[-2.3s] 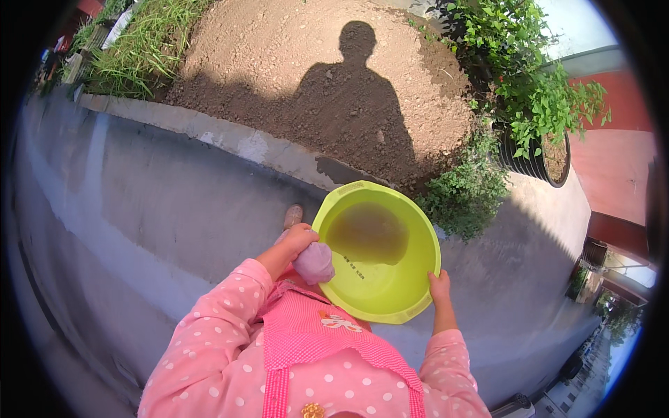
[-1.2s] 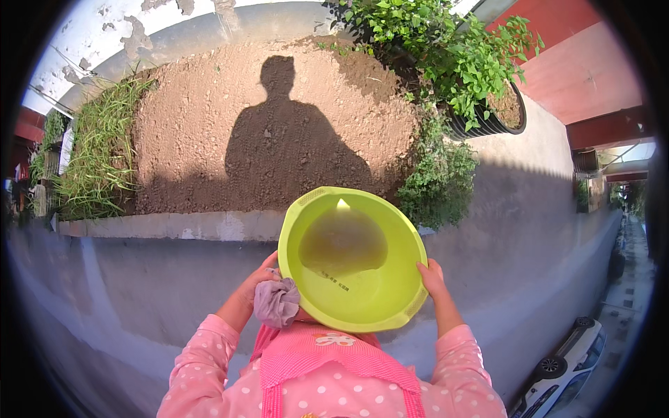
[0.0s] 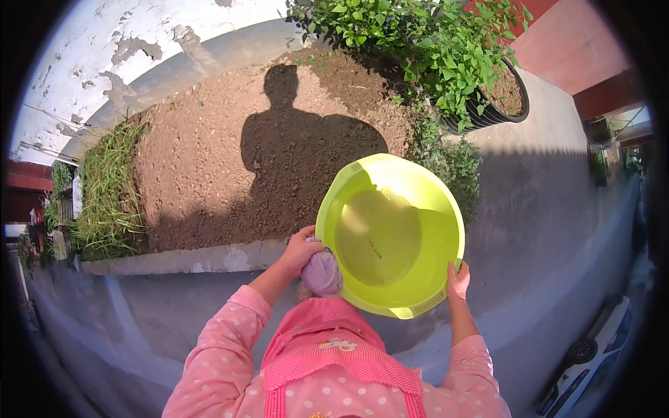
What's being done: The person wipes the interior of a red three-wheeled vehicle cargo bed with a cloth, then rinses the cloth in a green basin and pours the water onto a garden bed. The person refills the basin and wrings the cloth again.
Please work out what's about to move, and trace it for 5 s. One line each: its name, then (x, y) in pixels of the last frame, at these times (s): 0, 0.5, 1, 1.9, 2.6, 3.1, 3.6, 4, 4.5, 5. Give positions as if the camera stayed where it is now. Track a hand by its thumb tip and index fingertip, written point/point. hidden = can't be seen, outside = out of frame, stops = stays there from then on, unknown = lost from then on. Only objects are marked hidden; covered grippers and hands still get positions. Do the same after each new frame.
lime green plastic basin: (389, 236) (409, 275) (430, 154) (423, 292) (430, 191) (447, 204) (449, 268) (456, 231) (468, 207) (378, 249)
light purple cloth: (322, 273) (352, 282) (353, 232) (248, 322) (243, 340) (252, 320) (263, 311) (258, 317) (239, 342) (198, 378)
left hand: (324, 246)/(323, 228) (354, 256)/(360, 255) (338, 207)/(347, 200) (228, 306)/(236, 295) (216, 332)/(221, 322) (223, 304)/(229, 296) (234, 296)/(242, 288) (228, 306)/(235, 297) (210, 335)/(215, 327) (181, 383)/(181, 373)
right hand: (451, 263)/(455, 260) (465, 294)/(461, 293) (473, 154)/(479, 157) (461, 313)/(459, 309) (470, 175)/(472, 178) (487, 233)/(487, 231) (488, 274)/(490, 275) (490, 224)/(492, 229) (451, 210)/(460, 205) (418, 244)/(426, 239)

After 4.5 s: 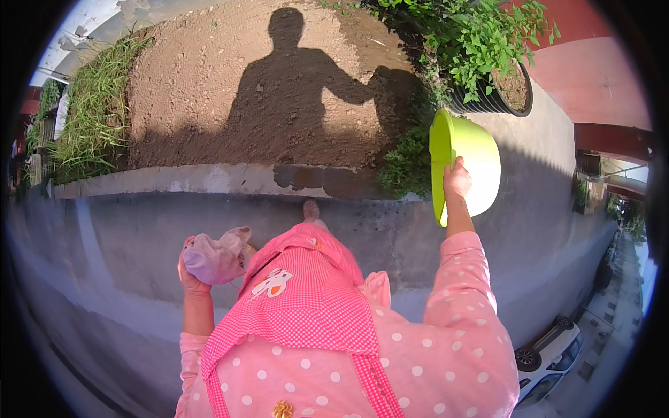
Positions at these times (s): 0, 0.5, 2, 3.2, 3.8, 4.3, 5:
lime green plastic basin: (463, 167) (373, 184) (46, 236) hidden hidden hidden hidden
light purple cloth: (215, 257) (161, 304) (70, 327) (27, 263) hidden hidden hidden
left hand: (186, 246)/(192, 237) (142, 310)/(143, 298) (73, 338)/(69, 332) (27, 271)/(26, 266) unknown
right hand: (448, 166)/(456, 164) (417, 183)/(423, 181) (35, 222)/(36, 220) unknown

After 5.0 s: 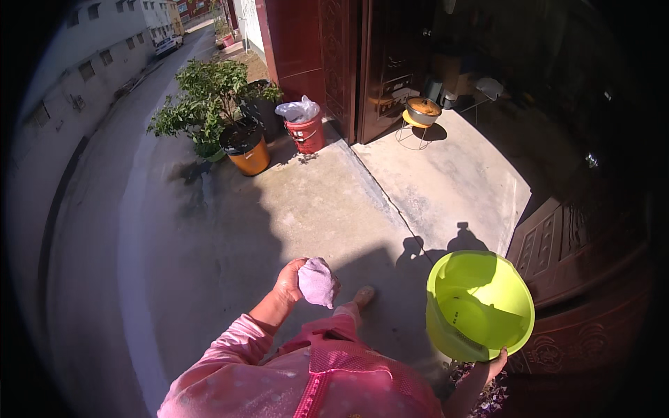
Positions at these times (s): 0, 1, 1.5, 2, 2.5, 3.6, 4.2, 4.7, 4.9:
lime green plastic basin: (480, 305) (534, 182) (538, 137) (555, 131) (576, 146) (599, 260) (580, 334) (565, 358) (564, 355)
light purple cloth: (318, 282) (458, 145) (490, 127) (526, 134) (550, 139) (588, 231) (574, 309) (556, 339) (555, 342)
white tap knob: hidden hidden hidden hidden hidden (629, 308) (629, 308) (610, 357) (609, 354)
left hand: (307, 262)/(315, 261) (453, 131)/(457, 134) (488, 115)/(492, 123) (531, 121)/(531, 134) (557, 137)/(556, 143) (595, 238)/(592, 241) (581, 316)/(577, 318) (564, 343)/(559, 344) (562, 343)/(558, 343)
right hand: (506, 348)/(504, 342) (555, 203)/(556, 202) (556, 153)/(557, 153) (568, 142)/(569, 143) (584, 157)/(584, 159) (590, 291)/(589, 291) (613, 352)/(611, 360) (596, 381)/(595, 387) (598, 373)/(601, 373)

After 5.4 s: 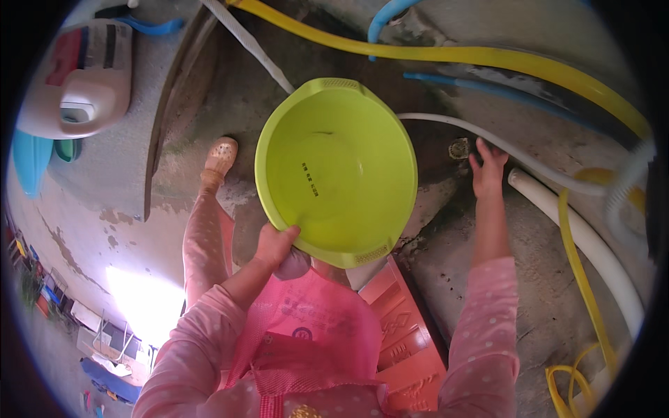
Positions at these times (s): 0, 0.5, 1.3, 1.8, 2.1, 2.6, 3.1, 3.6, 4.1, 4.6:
lime green plastic basin: (336, 172) (322, 167) (325, 172) (325, 177) (322, 175) (323, 176) (331, 189) stops
gray-white corrugated tap hose: (533, 165) (472, 148) (477, 225) (435, 185) (413, 185) (390, 191) (396, 198) (416, 212) (416, 189) (411, 213)
left hand: (299, 224)/(296, 220) (292, 218)/(288, 213) (300, 220)/(294, 217) (301, 223)/(293, 219) (298, 223)/(296, 224) (300, 224)/(297, 223) (305, 231)/(303, 231) (303, 231)/(305, 234) stops
right hand: (488, 139)/(505, 139) (419, 121)/(421, 122) (439, 214)/(444, 222) (409, 204)/(416, 215) (389, 196)/(388, 203) (368, 191)/(362, 190) (373, 197)/(369, 196) (386, 222)/(385, 225) (384, 232)/(391, 232) (369, 267)/(370, 240)

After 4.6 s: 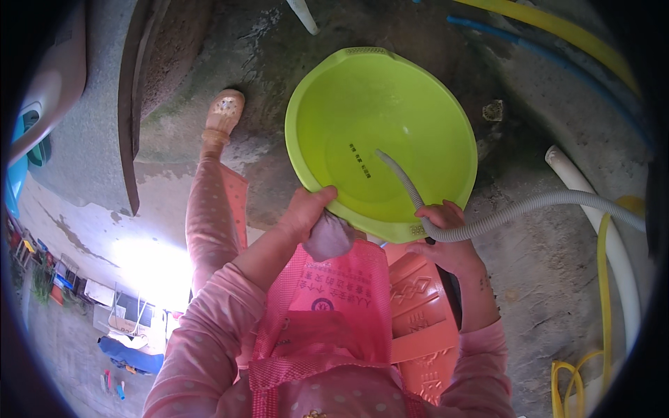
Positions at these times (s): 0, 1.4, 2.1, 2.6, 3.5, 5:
lime green plastic basin: (380, 144) (410, 77) stops
light purple cloth: (329, 237) (371, 178) (348, 106) (368, 158) (395, 152) (392, 61)
gray-white corrugated tap hose: (497, 219) (526, 120) stops
left hand: (333, 188)/(336, 187) (368, 174)/(372, 167) (369, 180)/(375, 169) (394, 276)/(400, 271) (385, 193)/(389, 192) (356, 167)/(347, 138)
right hand: (414, 245)/(422, 215) (409, 177)/(395, 161) (414, 162)/(416, 148) (385, 130)/(368, 131) (454, 166)/(442, 145) (412, 132)/(416, 110)

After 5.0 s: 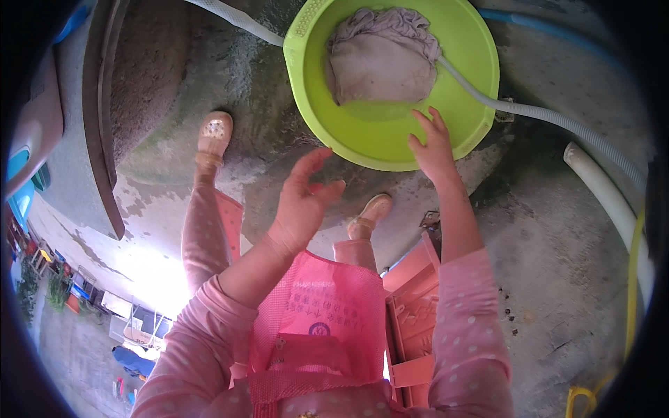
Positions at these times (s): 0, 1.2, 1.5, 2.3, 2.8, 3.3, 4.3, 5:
light purple cloth: (383, 56) (378, 75) (358, 111) (362, 75) (376, 80) (418, 68) (382, 81) (359, 115)
left hand: (337, 186)/(327, 152) (352, 127)/(352, 117) (359, 71)/(369, 68) (337, 88)/(320, 82) (340, 85)/(340, 86) (358, 109)/(340, 97) (352, 61)/(349, 69) (350, 80)/(375, 92)
right hand: (412, 138)/(415, 111) (357, 97)/(355, 89) (385, 96)/(373, 85) (373, 90)/(383, 75) (363, 98)/(358, 96) (493, 53)/(509, 43) (410, 87)/(419, 80) (339, 170)/(348, 158)

